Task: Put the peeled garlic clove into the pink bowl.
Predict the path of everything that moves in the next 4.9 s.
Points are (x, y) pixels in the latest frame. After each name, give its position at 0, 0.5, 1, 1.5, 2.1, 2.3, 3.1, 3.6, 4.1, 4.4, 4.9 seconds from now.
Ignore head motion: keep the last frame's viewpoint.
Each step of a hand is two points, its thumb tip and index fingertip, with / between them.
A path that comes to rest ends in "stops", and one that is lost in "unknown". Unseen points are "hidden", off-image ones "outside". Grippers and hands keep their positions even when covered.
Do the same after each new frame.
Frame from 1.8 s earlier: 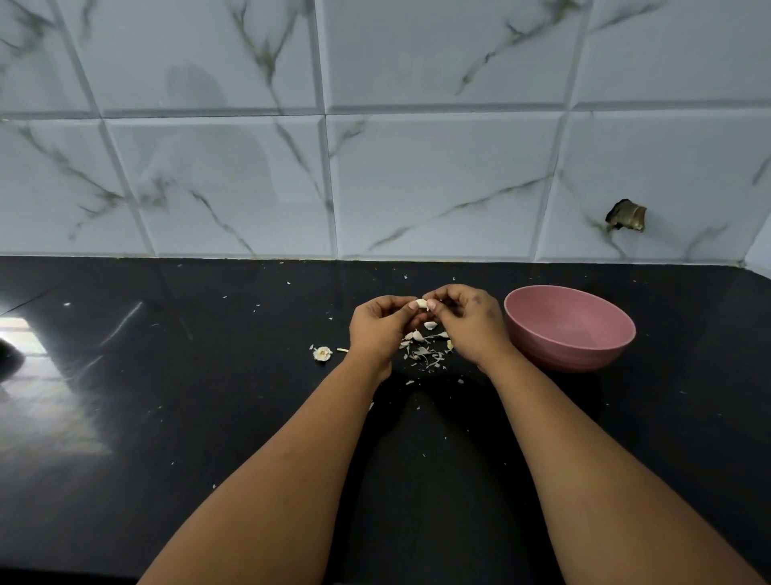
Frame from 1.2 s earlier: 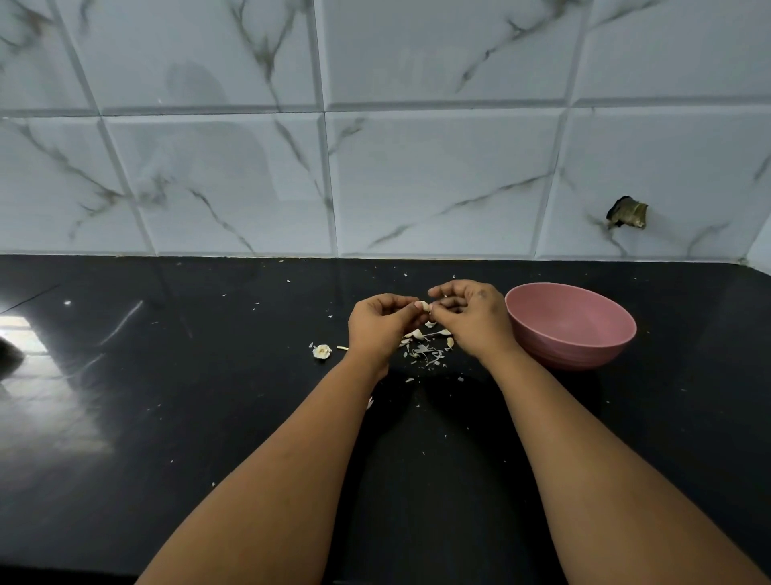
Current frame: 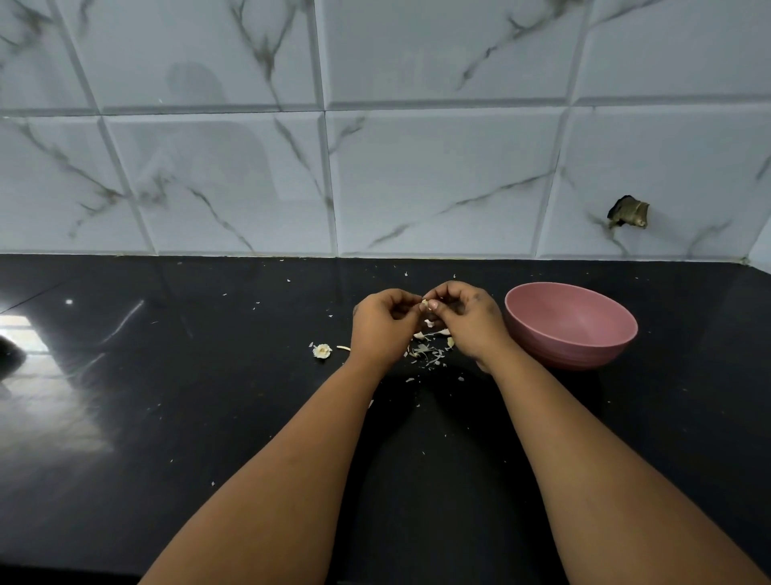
right hand: (430, 304)/(425, 302) (428, 309)/(422, 305) (420, 313)/(421, 303) (425, 313)/(427, 307) (424, 309)/(425, 301) (423, 305)/(426, 299) (414, 313)/(417, 297) (421, 306)/(420, 298) (419, 304)/(420, 299) (417, 310)/(419, 300) (425, 307)/(426, 296)

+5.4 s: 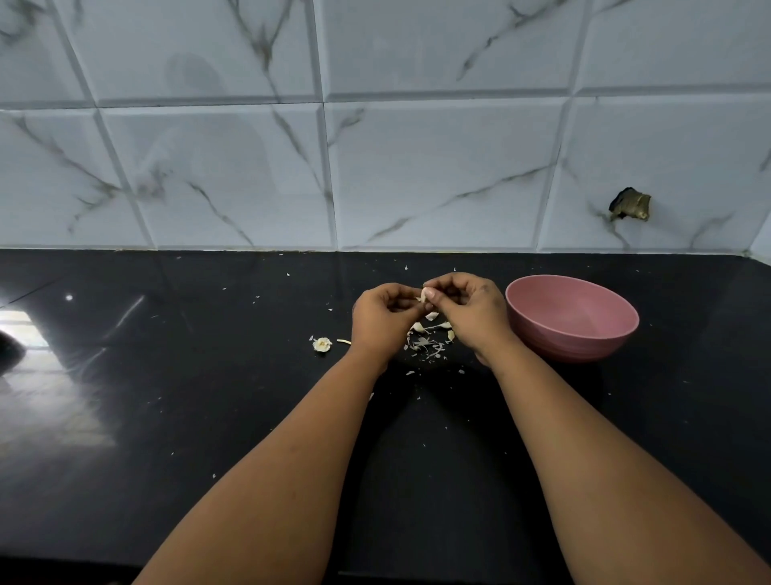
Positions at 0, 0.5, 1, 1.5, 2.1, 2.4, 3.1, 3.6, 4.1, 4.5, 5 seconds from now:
small pale garlic clove: (424, 296) (426, 296) (451, 281) (429, 292) (426, 287) (425, 294) (426, 298) (424, 289) stops
left hand: (430, 305)/(424, 299) (431, 307)/(424, 313) (435, 316)/(432, 319) (428, 305)/(411, 313) (422, 294)/(431, 290) (416, 296)/(427, 298) (414, 302)/(428, 304) (419, 297)/(431, 292) (418, 301)/(425, 293) (419, 304)/(426, 296) (425, 299)/(427, 297)
right hand: (424, 293)/(425, 287) (426, 295)/(423, 291) (450, 282)/(444, 275) (427, 298)/(429, 286) (423, 291)/(432, 284) (428, 292)/(428, 294) (428, 299)/(434, 308) (446, 280)/(449, 309) (432, 291)/(430, 291) (426, 295)/(426, 299) (429, 291)/(433, 299)

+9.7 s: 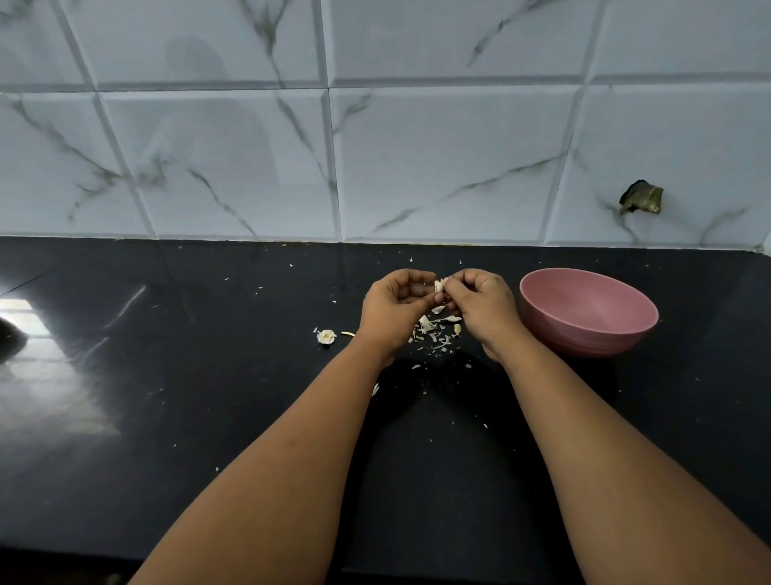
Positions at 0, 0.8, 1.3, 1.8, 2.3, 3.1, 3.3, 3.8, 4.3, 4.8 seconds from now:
small pale garlic clove: (438, 286) (418, 274) (420, 276) (426, 283) (427, 288) (432, 281) stops
left hand: (444, 299)/(438, 283) (416, 287)/(420, 268) (419, 284)/(420, 272) (423, 291)/(427, 277) (422, 293)/(432, 284) (424, 287)/(429, 292) stops
right hand: (443, 283)/(438, 291) (431, 295)/(444, 299) (449, 299)/(442, 301) (445, 286)/(455, 282) (430, 291)/(427, 277) stops

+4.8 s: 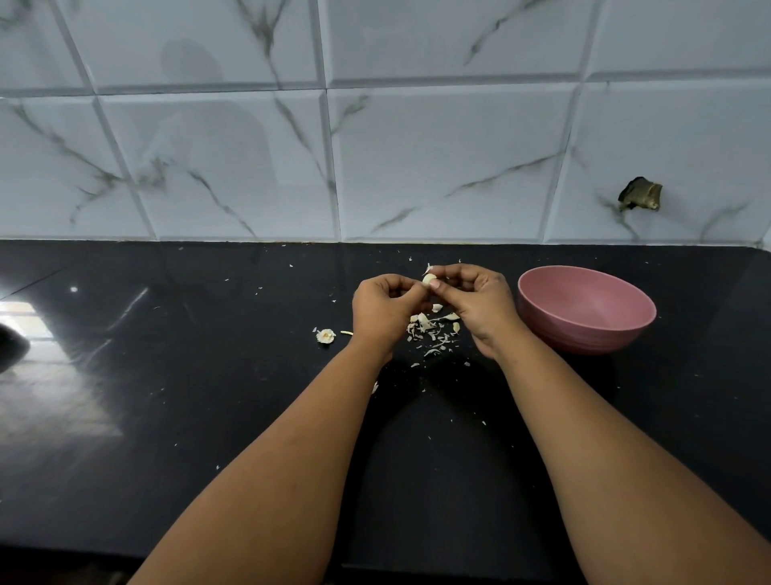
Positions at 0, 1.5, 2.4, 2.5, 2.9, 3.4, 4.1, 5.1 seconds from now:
left hand: (424, 289)/(425, 293) (422, 279)/(424, 274) (427, 284)/(426, 279) (428, 285)/(427, 282) (425, 283)/(428, 281) (422, 284)/(430, 280) stops
right hand: (427, 286)/(428, 272) (445, 271)/(435, 282) (432, 284)/(432, 291) (432, 283)/(433, 291) (433, 283)/(433, 293) (432, 279)/(434, 284) (433, 285)/(433, 290) (435, 278)/(432, 286)

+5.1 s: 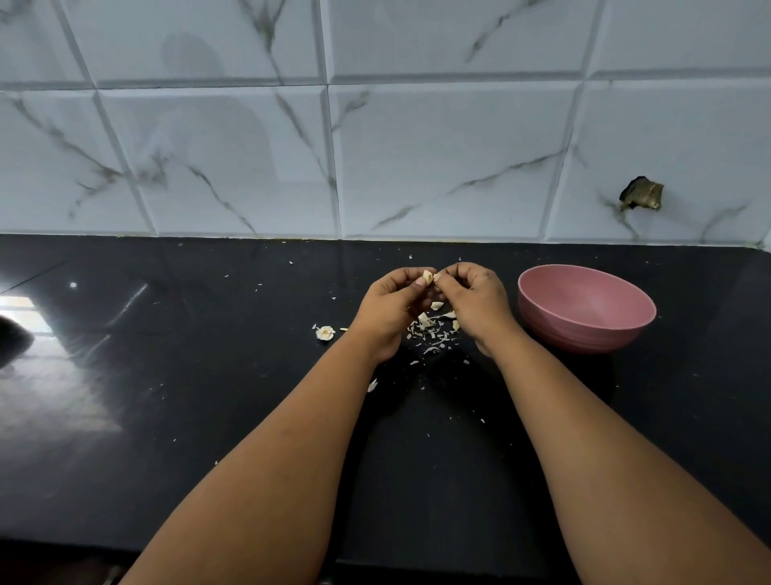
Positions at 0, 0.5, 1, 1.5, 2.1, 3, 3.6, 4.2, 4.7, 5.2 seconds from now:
left hand: (426, 284)/(435, 276) (418, 275)/(430, 267) (425, 279)/(427, 281) (431, 284)/(430, 287) (425, 282)/(430, 278) (418, 272)/(421, 268) (421, 277)/(419, 277) (427, 284)/(420, 285) stops

